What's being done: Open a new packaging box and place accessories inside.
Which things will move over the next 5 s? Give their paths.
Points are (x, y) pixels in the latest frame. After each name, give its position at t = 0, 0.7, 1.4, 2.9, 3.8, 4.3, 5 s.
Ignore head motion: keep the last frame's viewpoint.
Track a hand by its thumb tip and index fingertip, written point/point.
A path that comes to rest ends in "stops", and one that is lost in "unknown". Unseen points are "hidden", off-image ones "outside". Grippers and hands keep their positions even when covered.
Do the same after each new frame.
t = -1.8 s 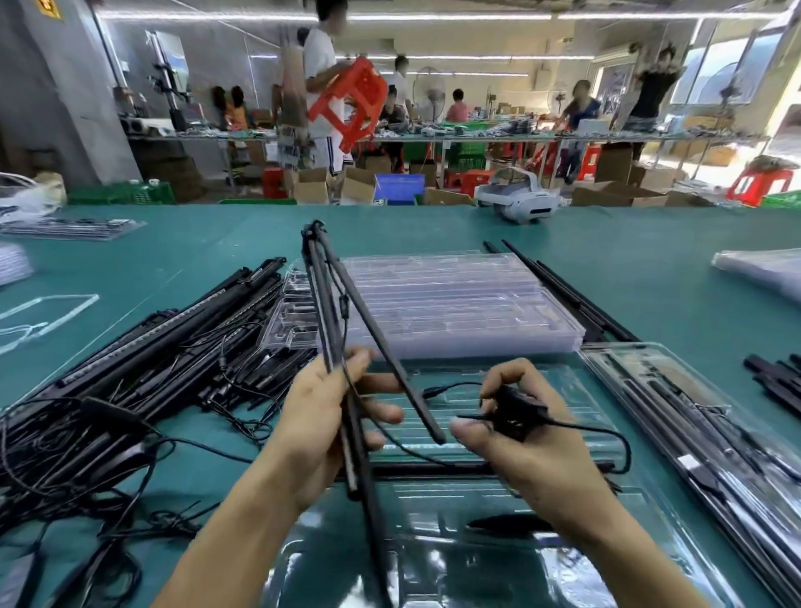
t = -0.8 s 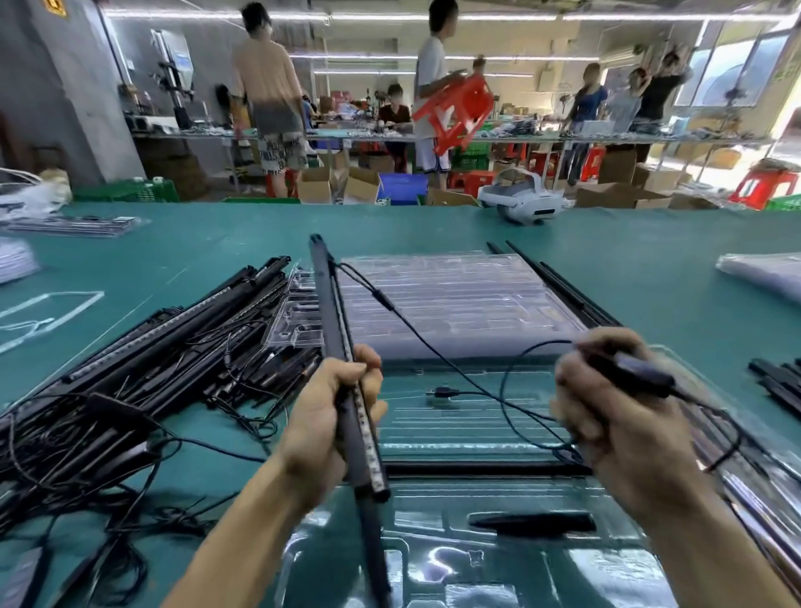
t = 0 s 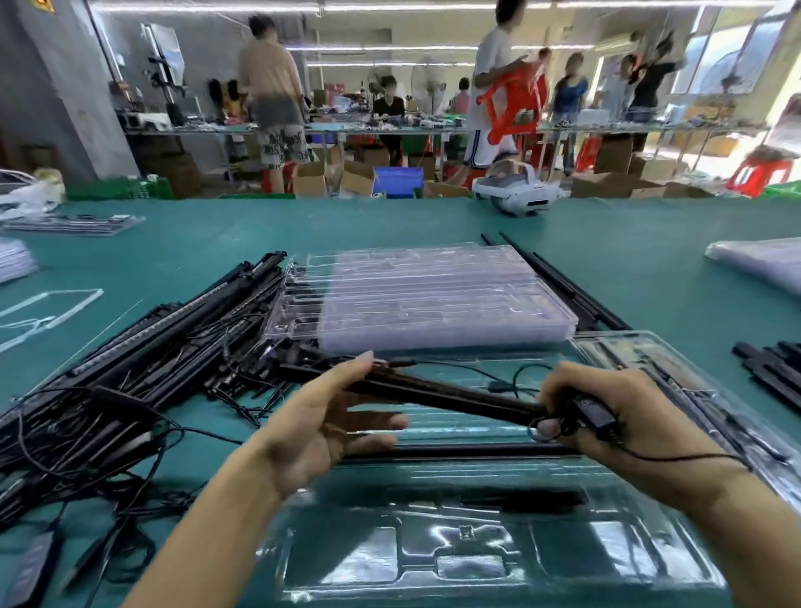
black folding LED light bar with cable and controller: (425, 395) (447, 476) (467, 483) (467, 475) (459, 476) (432, 479) (424, 477)
left hand: (374, 362)/(402, 373) (333, 442)/(348, 460) (385, 487)/(382, 484) (384, 498)/(373, 500) (393, 488)/(398, 442) (343, 455)/(347, 441) (322, 470)/(315, 455)
right hand: (545, 421)/(557, 418) (571, 473)/(574, 467) (640, 490)/(610, 485) (618, 456)/(631, 441) (585, 431)/(605, 420) (530, 468)/(557, 448) (528, 458)/(559, 444)

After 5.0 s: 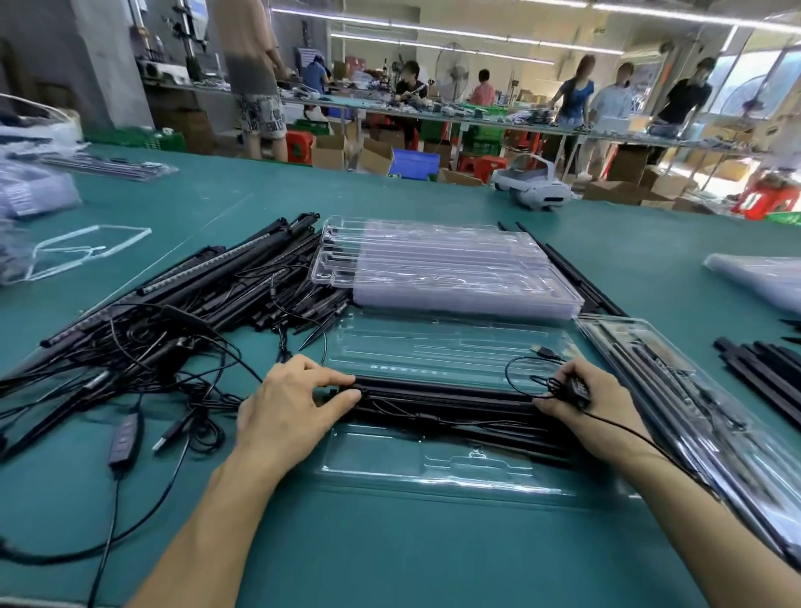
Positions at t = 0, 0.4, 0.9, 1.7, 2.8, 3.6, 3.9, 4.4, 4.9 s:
black folding LED light bar with cable and controller: (444, 407) (434, 405) (443, 407) (462, 401) (461, 403) (444, 403) (449, 401) (466, 401) (464, 399)
left hand: (362, 390)/(354, 380) (366, 391)/(351, 380) (372, 396)/(364, 377) (374, 395)/(382, 385) (469, 416)/(465, 390) (458, 352)/(462, 373) (436, 336)/(450, 333) (449, 368)/(468, 344) (487, 464)/(503, 458)
right hand: (531, 404)/(559, 394) (517, 407)/(546, 391) (529, 442)/(553, 420) (643, 302)/(602, 341) (676, 373)/(649, 376) (462, 350)/(442, 321) (513, 431)/(504, 390) (619, 414)/(643, 406) (633, 436)/(633, 392)

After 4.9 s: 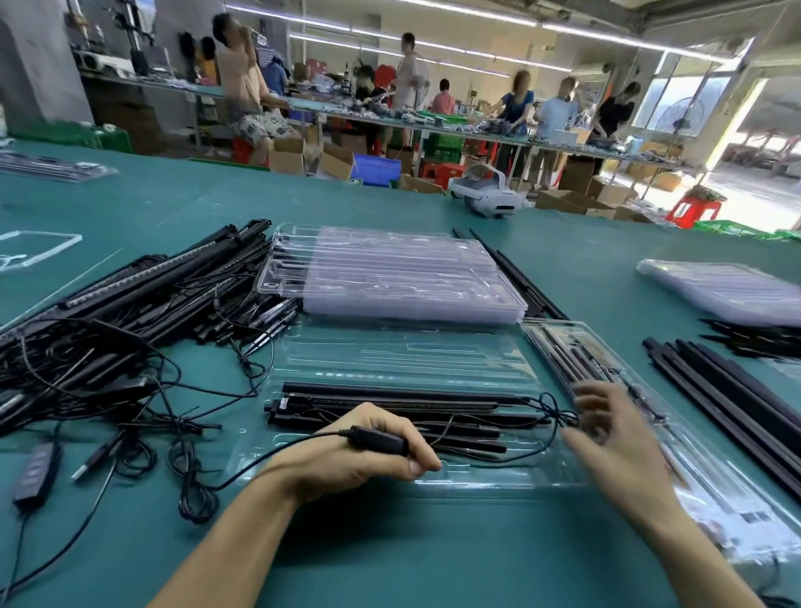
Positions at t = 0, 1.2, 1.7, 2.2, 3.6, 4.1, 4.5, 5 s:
left hand: (425, 472)/(440, 465) (432, 461)/(453, 439) (419, 487)/(430, 419) (246, 356)/(248, 442) (386, 433)/(378, 431) (399, 457)/(387, 454) (404, 443)/(387, 452) (405, 451)/(368, 444)
right hand: (565, 435)/(564, 394) (467, 450)/(470, 428) (414, 444)/(405, 428) (437, 461)/(426, 435) (425, 461)/(428, 449) (425, 463)/(422, 457) (418, 463)/(403, 436) (418, 467)/(407, 454)

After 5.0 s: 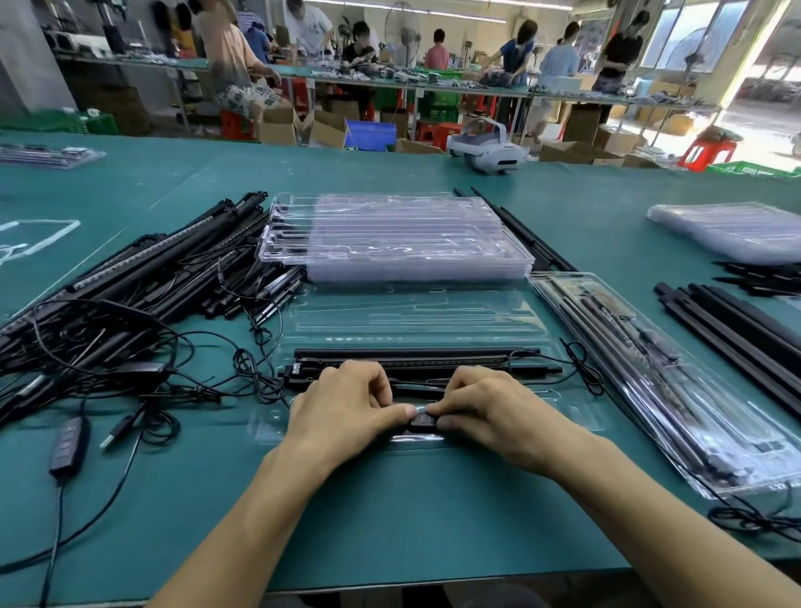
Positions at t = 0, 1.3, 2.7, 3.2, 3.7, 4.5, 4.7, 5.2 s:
left hand: (419, 406)/(383, 401) (289, 410)/(269, 408) (256, 389)/(255, 405) (289, 367)/(295, 367) (500, 394)/(504, 384) (493, 393)/(506, 396) (515, 417)/(511, 402) (515, 418)/(493, 407)
right hand: (434, 420)/(421, 408) (489, 401)/(474, 398) (564, 409)/(547, 359) (581, 382)/(567, 369) (533, 445)/(512, 408) (509, 423)/(502, 416) (530, 425)/(521, 424) (543, 409)/(533, 394)

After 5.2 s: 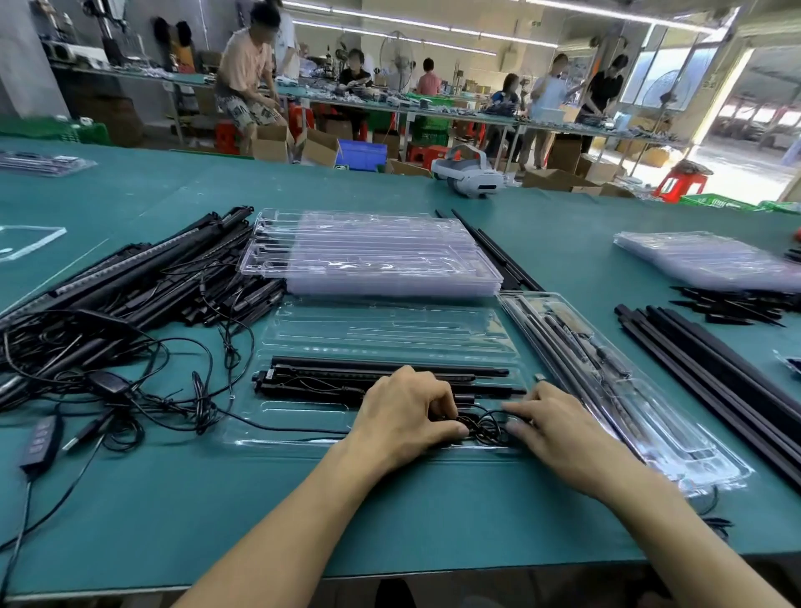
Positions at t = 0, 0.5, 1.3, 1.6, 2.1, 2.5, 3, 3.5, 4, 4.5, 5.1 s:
black folding LED light bar with cable and controller: (373, 380) (373, 380) (374, 381) (374, 379) (377, 379) (378, 381) (383, 382) (388, 388) (396, 387) (395, 384) (381, 383)
clear plastic clamshell package: (390, 380) (390, 380) (390, 380) (390, 380) (390, 380) (390, 380) (390, 380) (397, 384) (399, 368) (408, 401) (384, 402)
left hand: (472, 428)/(453, 416) (476, 422)/(457, 422) (478, 427)/(461, 422) (478, 430)/(489, 395) (481, 430)/(496, 406) (499, 428)/(493, 413) (498, 426)/(490, 411) (497, 439)/(499, 420) (505, 442)/(505, 424) (491, 430)/(480, 429) (232, 422)/(243, 421)
right hand: (501, 420)/(493, 406) (493, 427)/(493, 426) (513, 426)/(506, 426) (508, 424)/(499, 407) (522, 433)/(510, 430) (514, 437)/(501, 421) (502, 354)/(512, 341) (503, 339)/(513, 335) (561, 259)/(521, 279) (506, 375)/(517, 374) (387, 453)/(385, 414)

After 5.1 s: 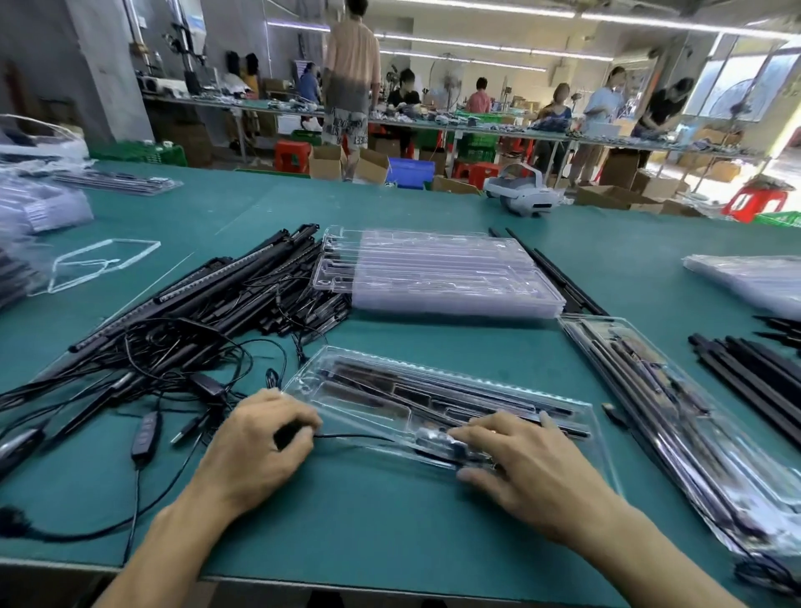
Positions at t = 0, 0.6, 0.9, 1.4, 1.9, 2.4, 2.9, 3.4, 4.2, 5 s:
black folding LED light bar with cable and controller: (444, 401) (454, 389) (454, 389) (454, 389) (454, 389) (454, 389) (454, 389) (454, 389) (454, 389) (518, 337)
clear plastic clamshell package: (451, 420) (468, 410) (469, 409) (465, 407) (458, 407) (451, 406) (451, 407) (455, 406) (455, 408) (518, 359)
left hand: (311, 428)/(317, 428) (276, 400)/(281, 406) (315, 380)/(333, 373) (292, 374)/(269, 381) (453, 389)/(442, 376) (463, 405)/(444, 382) (463, 404)/(445, 381) (462, 402)/(447, 395) (588, 447)/(547, 406) (455, 334)/(426, 307)
right hand: (455, 472)/(449, 433) (497, 447)/(463, 425) (478, 459)/(461, 426) (463, 446)/(464, 418) (473, 424)/(467, 417) (466, 428)/(486, 406) (468, 424)/(485, 410) (624, 458)/(621, 442) (600, 449)/(613, 426) (663, 350)/(647, 348)

